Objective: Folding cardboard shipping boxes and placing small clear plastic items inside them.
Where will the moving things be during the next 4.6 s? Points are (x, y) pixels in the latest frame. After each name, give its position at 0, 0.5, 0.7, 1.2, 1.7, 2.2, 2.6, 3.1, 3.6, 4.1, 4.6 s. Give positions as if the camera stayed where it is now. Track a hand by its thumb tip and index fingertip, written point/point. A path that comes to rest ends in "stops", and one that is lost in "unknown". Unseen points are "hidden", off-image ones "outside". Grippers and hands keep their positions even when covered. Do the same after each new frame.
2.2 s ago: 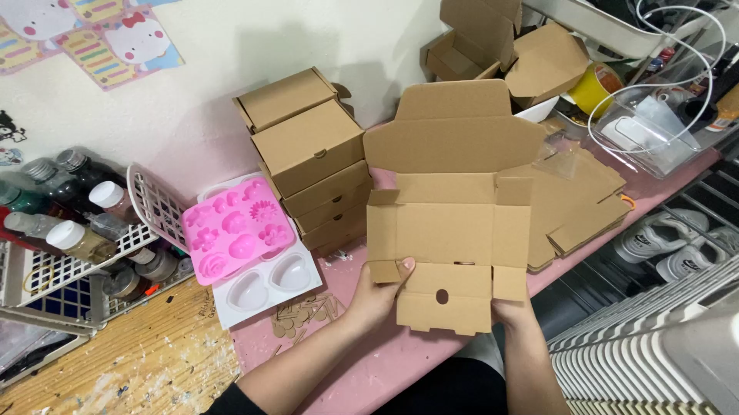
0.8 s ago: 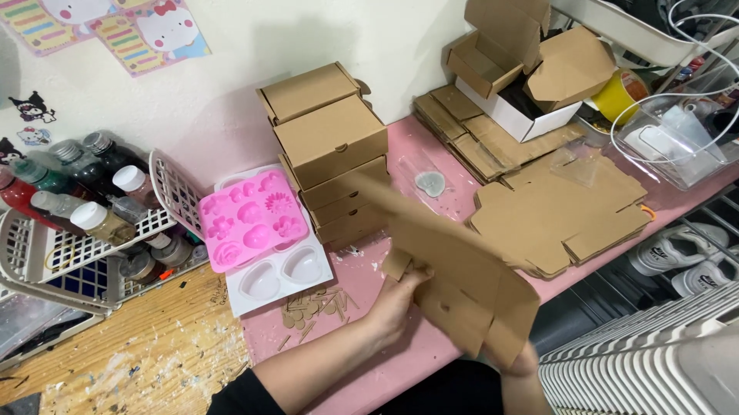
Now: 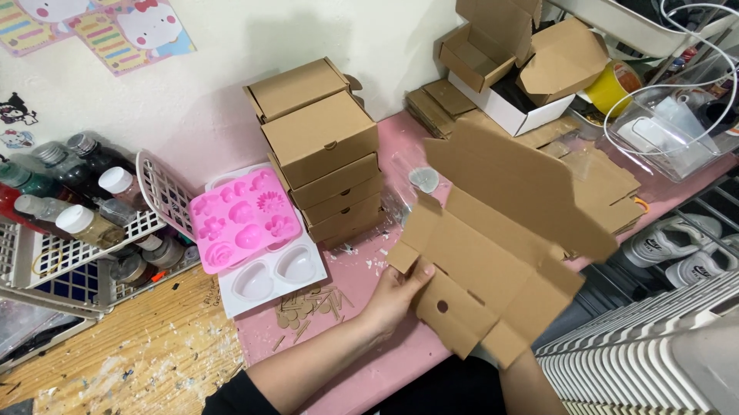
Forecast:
small brown cardboard mailer box: (485, 256) (456, 212) (446, 208) (449, 203) (470, 234) (466, 246) (459, 263) (432, 271) (425, 268) stops
left hand: (431, 269)/(430, 259) (411, 254)/(409, 237) (413, 258)/(391, 225) (424, 283)/(400, 227) (415, 274)/(400, 224) (415, 288)/(399, 218) (417, 328)/(411, 229) (420, 316)/(418, 246) (416, 309)/(406, 228) (411, 307)/(399, 226) (414, 307)/(380, 250)
right hand: (433, 304)/(433, 284) (422, 323)/(416, 305) (444, 297)/(438, 288) (481, 288)/(471, 268) (513, 345)/(557, 264) (502, 301)/(518, 270) (483, 299)/(508, 238) (442, 308)/(450, 252) (430, 314)/(413, 272) (427, 314)/(403, 262) (411, 301)/(391, 261)

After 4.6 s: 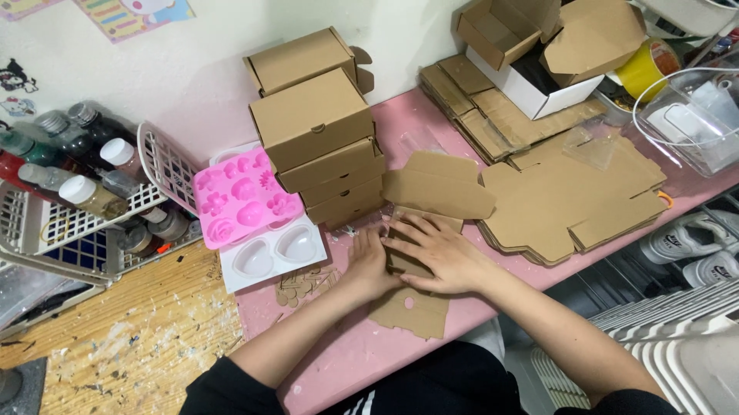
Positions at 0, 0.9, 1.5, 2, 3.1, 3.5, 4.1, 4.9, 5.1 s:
small brown cardboard mailer box: (423, 244) (420, 248) (425, 237) (428, 235) (432, 232) (436, 231) stops
left hand: (410, 283)/(379, 225) (387, 328)/(398, 279) (400, 285)/(393, 268) (408, 254)/(397, 256) (414, 298)/(411, 227) (416, 284)/(415, 238) (415, 279)/(402, 264) (415, 279)/(406, 271) (414, 283)/(409, 270)
right hand: (405, 278)/(387, 236) (405, 272)/(384, 244) (413, 259)/(392, 237) (452, 237)/(452, 228) (439, 285)/(472, 232) (451, 284)/(485, 258) (450, 279)/(457, 263) (450, 285)/(455, 275) (446, 284)/(452, 272)

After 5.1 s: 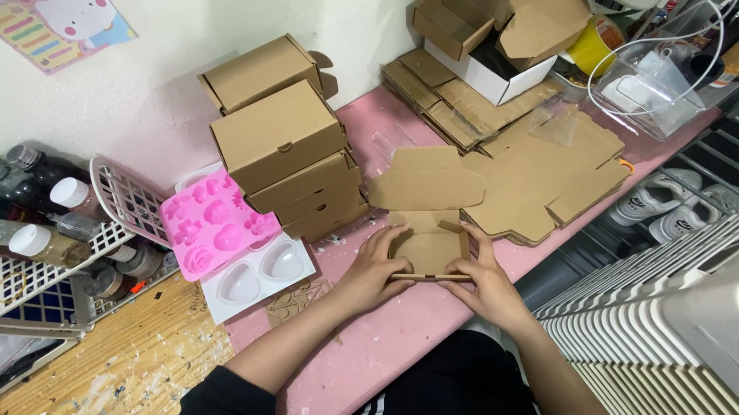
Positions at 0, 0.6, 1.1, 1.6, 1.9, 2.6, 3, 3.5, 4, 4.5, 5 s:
small brown cardboard mailer box: (428, 236) (423, 241) (440, 251) (445, 255) (443, 251) (445, 245) (440, 235) (440, 230) (447, 241) (455, 243) (447, 251)
left hand: (411, 288)/(404, 276) (408, 293)/(405, 233) (406, 258)/(406, 226) (410, 234)/(419, 227) (419, 237)/(413, 211) (429, 304)/(400, 203) (418, 265)/(395, 211) (419, 263)/(383, 197) (419, 270)/(399, 218) (423, 277)/(419, 231) (420, 288)/(404, 206)
right hand: (443, 285)/(447, 272) (437, 290)/(449, 243) (489, 249)/(472, 229) (490, 252)/(473, 225) (476, 242)/(476, 218) (479, 218)/(480, 202) (509, 247)/(497, 202) (466, 263)/(499, 230) (470, 269)/(499, 236) (473, 261)/(481, 226) (471, 245)/(462, 224)

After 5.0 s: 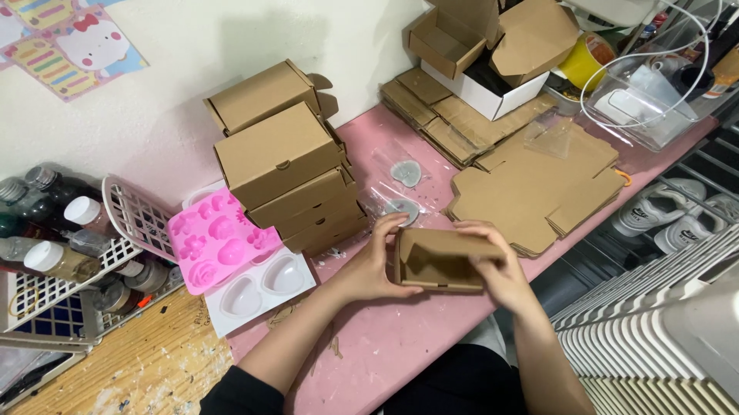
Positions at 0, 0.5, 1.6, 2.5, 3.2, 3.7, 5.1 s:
small brown cardboard mailer box: (445, 259) (382, 294) (396, 260) (396, 259) (396, 260) (404, 259) (404, 262)
grey heart in clear plastic bag: (405, 172) (405, 172) (477, 192) (392, 266) (390, 273) stops
left hand: (418, 296)/(401, 216) (372, 337)/(319, 262) (397, 305)/(341, 245) (398, 307)/(348, 244) (399, 308)/(349, 245) (397, 308)/(350, 242) (396, 303)/(357, 242)
right hand: (467, 253)/(459, 233) (453, 188)/(421, 191) (499, 196)/(507, 185) (414, 256)/(424, 235) (408, 269)/(425, 261) (433, 254)/(458, 224) (443, 244)/(436, 226)

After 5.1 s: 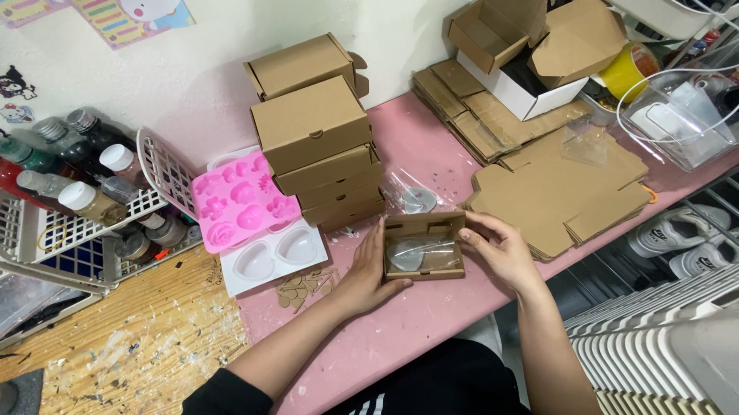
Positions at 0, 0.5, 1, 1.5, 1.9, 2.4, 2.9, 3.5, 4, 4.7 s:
small brown cardboard mailer box: (424, 246) (424, 248) (425, 246) (427, 249) (423, 257) (423, 259) (421, 263) stops
left hand: (410, 284)/(380, 220) (411, 283)/(380, 223) (408, 283)/(380, 225) (406, 283)/(399, 240) (396, 271)/(399, 239) (408, 282)/(402, 234) (398, 268)/(399, 235) (402, 281)/(404, 236) (400, 285)/(408, 244) (408, 298)/(403, 237)
right hand: (466, 233)/(460, 214) (464, 240)/(459, 219) (466, 243)/(459, 219) (466, 262)/(454, 241) (454, 278)/(440, 237) (449, 291)/(427, 242) (437, 296)/(420, 247) (430, 292)/(419, 245) (428, 284)/(419, 246) (429, 298)/(422, 257)

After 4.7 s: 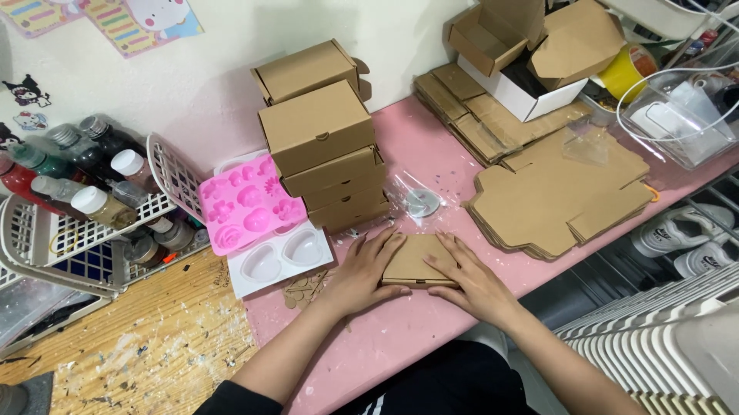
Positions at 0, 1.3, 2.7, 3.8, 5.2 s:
small brown cardboard mailer box: (419, 261) (436, 250) (409, 129) stops
grey heart in clear plastic bag: (420, 203) (420, 203) (418, 193) (439, 182) (439, 182)
flat brown cardboard box blank: (559, 189) (559, 189) (559, 189) (559, 189) (579, 178)
left hand: (410, 296)/(403, 236) (403, 263)/(382, 218) (327, 215)/(301, 194) (501, 245)/(515, 227) (516, 184)/(541, 174)
right hand: (430, 296)/(423, 255) (451, 272)/(469, 218) (408, 208)/(420, 179) (552, 162)/(556, 136) (523, 282)/(547, 261)

